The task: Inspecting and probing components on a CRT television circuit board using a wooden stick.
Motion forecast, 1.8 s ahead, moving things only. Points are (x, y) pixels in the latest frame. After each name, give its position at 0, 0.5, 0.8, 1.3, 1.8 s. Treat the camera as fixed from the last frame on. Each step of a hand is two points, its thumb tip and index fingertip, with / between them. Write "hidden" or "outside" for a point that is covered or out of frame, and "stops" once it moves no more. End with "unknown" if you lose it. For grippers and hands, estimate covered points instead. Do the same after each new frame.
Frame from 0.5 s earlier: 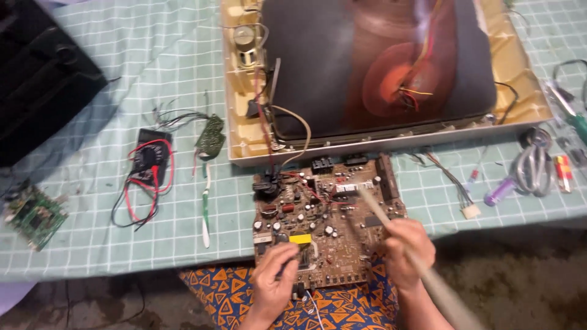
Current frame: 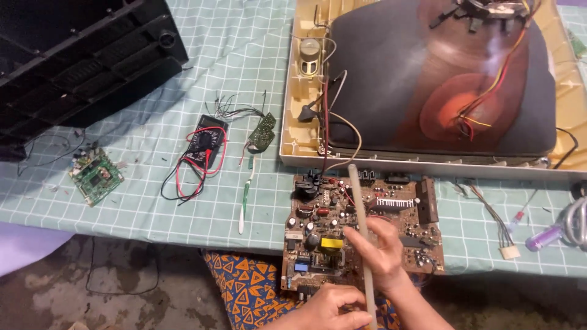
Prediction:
long pale stick: (364, 248) (382, 258) (452, 260) outside outside
left hand: (368, 316)/(369, 311) (380, 323)/(377, 323) (393, 328)/(395, 311) (339, 273)/(339, 263) (351, 260)/(352, 254)
right hand: (348, 235)/(350, 227) (396, 277)/(408, 251) (435, 285)/(424, 278) outside outside

